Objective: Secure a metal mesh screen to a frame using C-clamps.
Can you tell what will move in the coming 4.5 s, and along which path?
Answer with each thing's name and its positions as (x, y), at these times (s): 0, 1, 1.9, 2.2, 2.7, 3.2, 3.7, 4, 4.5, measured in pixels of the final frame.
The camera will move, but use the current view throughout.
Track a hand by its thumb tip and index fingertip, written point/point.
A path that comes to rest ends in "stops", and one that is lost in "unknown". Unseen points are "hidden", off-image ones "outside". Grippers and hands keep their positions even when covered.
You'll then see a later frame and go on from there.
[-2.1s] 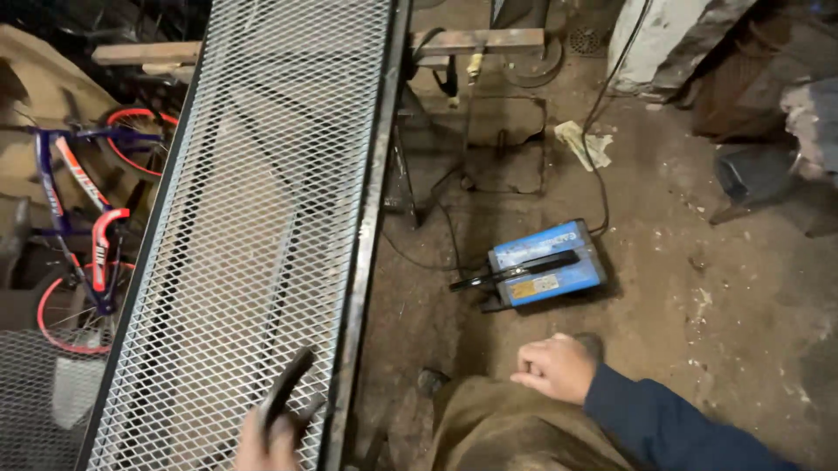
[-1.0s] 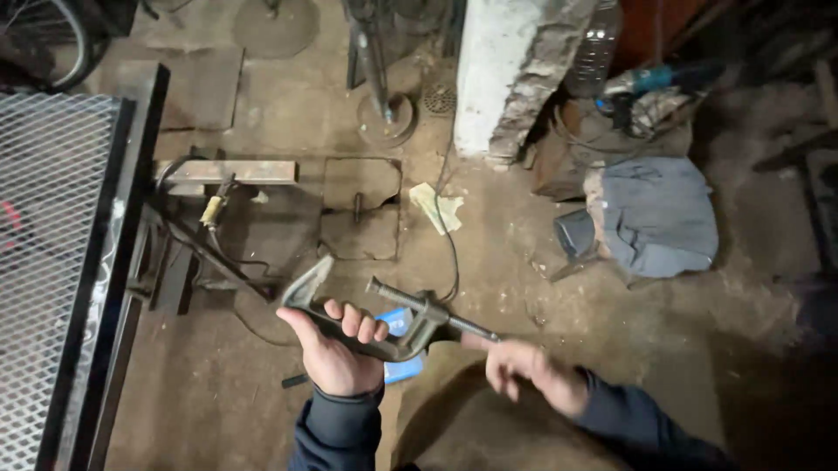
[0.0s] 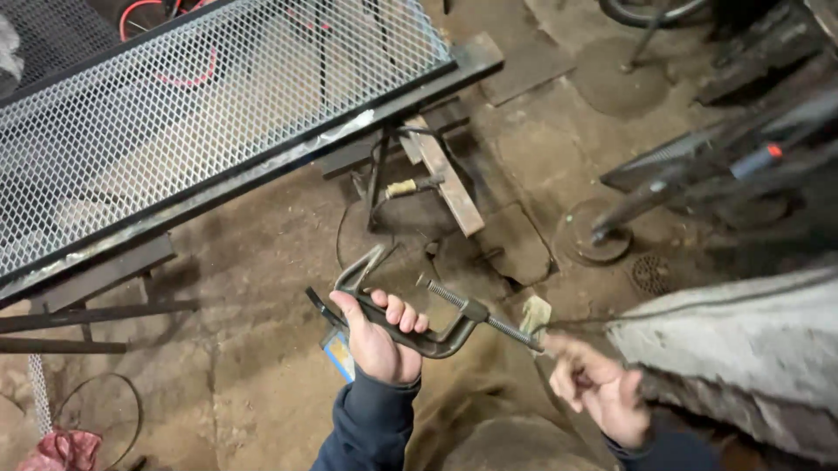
steel C-clamp: (422, 335) (359, 262) (447, 108) (449, 95) (447, 97) (473, 62) (466, 21) (467, 18) (458, 20)
expanded metal mesh screen: (196, 124) (203, 56) (220, 71) outside stops
left hand: (332, 296)/(381, 303) (271, 300)/(315, 261) (404, 123)/(423, 119) (395, 116)/(419, 108) (392, 99)/(391, 99) (425, 64)/(438, 68) (410, 50)/(425, 54) (414, 52)/(423, 52) (405, 56)/(416, 56)
right hand: (631, 374)/(545, 340) (416, 32)/(432, 33) (411, 35)/(423, 36) (465, 50)/(446, 55) (478, 66)/(485, 64) outside/(498, 15) outside outside outside

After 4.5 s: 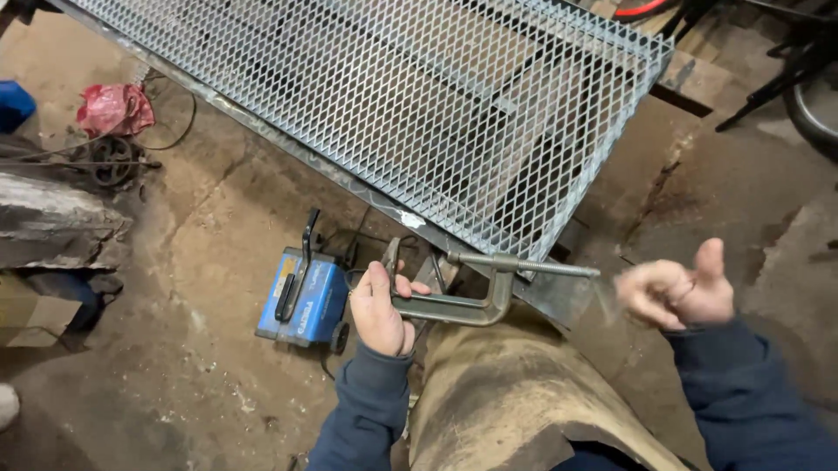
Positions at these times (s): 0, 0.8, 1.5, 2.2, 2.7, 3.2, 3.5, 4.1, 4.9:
steel C-clamp: (465, 307) (539, 270) (526, 248) (527, 265) (528, 275) (525, 273) (525, 270) (526, 258) (531, 261)
expanded metal mesh screen: (406, 85) (406, 85) (406, 85) (444, 94) (441, 104) (437, 114) stops
left hand: (372, 267)/(397, 273) (476, 287)/(500, 294) (473, 267)/(496, 278) (484, 286)/(496, 295) (483, 291)/(488, 300) (479, 291)/(492, 290) (480, 285)/(488, 292) (481, 287)/(494, 287) (487, 291)/(493, 291)
right hand: (705, 245)/(599, 271) (574, 175)/(567, 187) (563, 154)/(554, 169) (539, 219)/(545, 178) (536, 223)/(563, 162) (547, 229)/(555, 172) (548, 239)/(558, 196) (570, 190)/(563, 191) (567, 172)/(551, 174)

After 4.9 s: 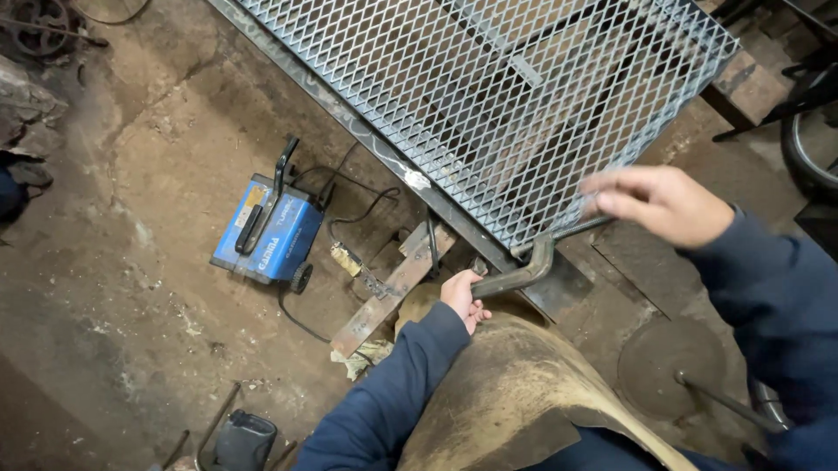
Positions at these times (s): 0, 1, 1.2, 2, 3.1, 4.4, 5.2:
steel C-clamp: (533, 267) (529, 272) (534, 266) (527, 268) (529, 266) (514, 276) (486, 299)
expanded metal mesh screen: (484, 79) (491, 90) (487, 90) (486, 86) (486, 86) (487, 96) (483, 88)
left hand: (475, 277)/(480, 278) (477, 281)/(486, 282) (476, 278)/(479, 283) (473, 276)/(479, 268) (472, 278)/(476, 264) (471, 274)/(473, 276) (479, 294)/(476, 271)
right hand: (609, 196)/(587, 188) (553, 232)/(598, 166) (557, 234)/(594, 169) (590, 179)/(577, 178) (602, 181)/(585, 177) (561, 251)/(585, 179) (528, 251)/(519, 213)

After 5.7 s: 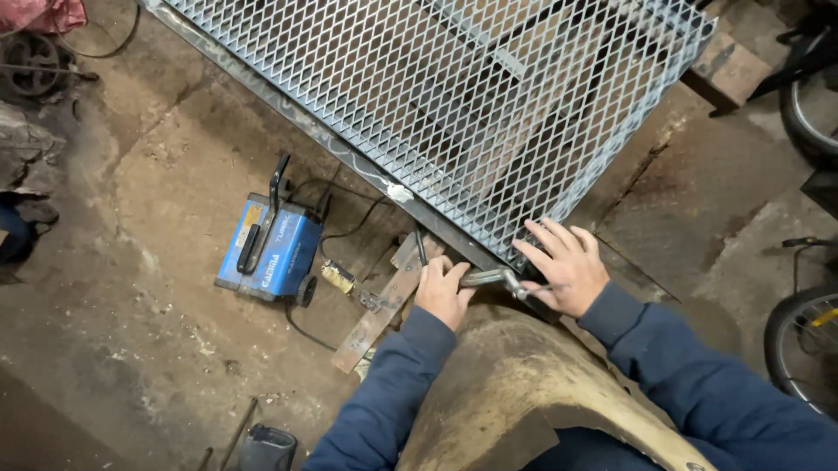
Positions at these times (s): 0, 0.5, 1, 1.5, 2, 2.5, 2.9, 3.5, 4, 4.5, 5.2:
steel C-clamp: (494, 277) (481, 258) (499, 215) (492, 232) (476, 236) (486, 232) (489, 238) (492, 239) (494, 242) (489, 242) (489, 235)
expanded metal mesh screen: (452, 85) (442, 74) (447, 70) (437, 66) (442, 79) (442, 79) (442, 77) outside stops
left hand: (474, 285)/(468, 265) (473, 274)/(466, 261) (490, 229)/(477, 228) (484, 254)/(473, 251) (484, 243)/(468, 251) (488, 245)/(476, 250) (493, 248)/(475, 252) (493, 248)/(481, 251) (494, 248)/(482, 250) (497, 247)/(483, 246) (498, 240)/(483, 236)
right hand: (528, 286)/(518, 243) (513, 287)/(516, 236) (506, 276)/(522, 237) (511, 277)/(519, 238) (524, 260)/(531, 228) (524, 224)/(535, 195) (522, 247)/(528, 201) (550, 280)/(564, 263) (524, 215)/(511, 195) (507, 232)/(495, 217) (521, 249)/(500, 234)

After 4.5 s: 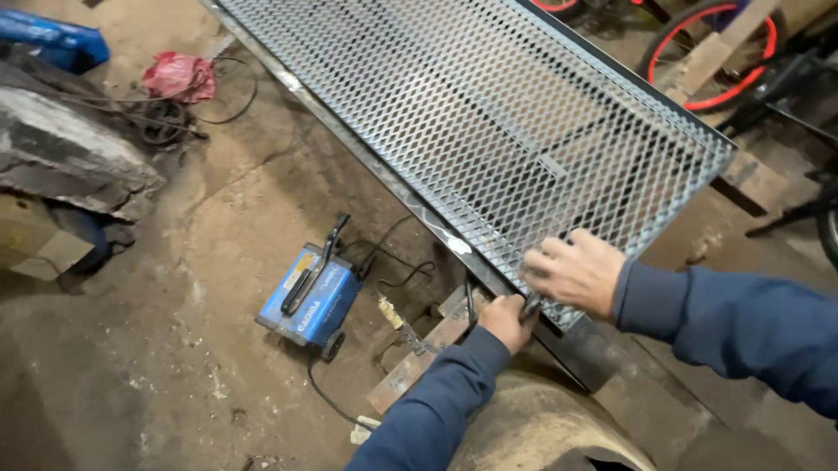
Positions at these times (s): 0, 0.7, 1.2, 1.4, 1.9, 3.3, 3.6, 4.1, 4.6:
right hand: (553, 290)/(541, 276) (565, 307)/(545, 292) (583, 291)/(513, 262) (577, 268)/(518, 253) (551, 272)/(528, 263) (549, 276)/(516, 275) (546, 276)/(522, 267) (576, 299)/(556, 277) (567, 300)/(561, 278)

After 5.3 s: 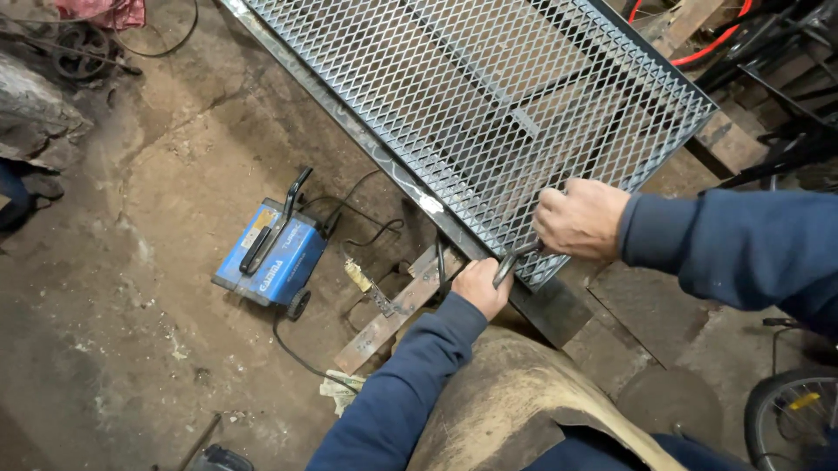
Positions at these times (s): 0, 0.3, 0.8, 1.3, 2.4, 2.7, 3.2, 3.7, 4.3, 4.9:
steel C-clamp: (508, 262) (508, 263) (509, 266) (509, 261) (508, 266) (506, 268) (509, 255) (509, 259) (506, 260) (487, 284)
left hand: (511, 270)/(498, 273) (512, 272)/(498, 274) (513, 273)/(497, 274) (512, 272)/(499, 272) (512, 273)/(497, 272) (514, 273)/(497, 270) (514, 267)/(499, 268) (513, 269)/(498, 266) (511, 268)/(496, 268) (494, 281)/(491, 271)
right hand: (547, 242)/(543, 213) (566, 260)/(558, 244) (524, 255)/(501, 216) (565, 257)/(540, 227) (541, 271)/(544, 254) (523, 260)/(486, 230) (583, 251)/(555, 225) (537, 253)/(547, 241) (542, 254)/(579, 241) (509, 273)/(525, 266)

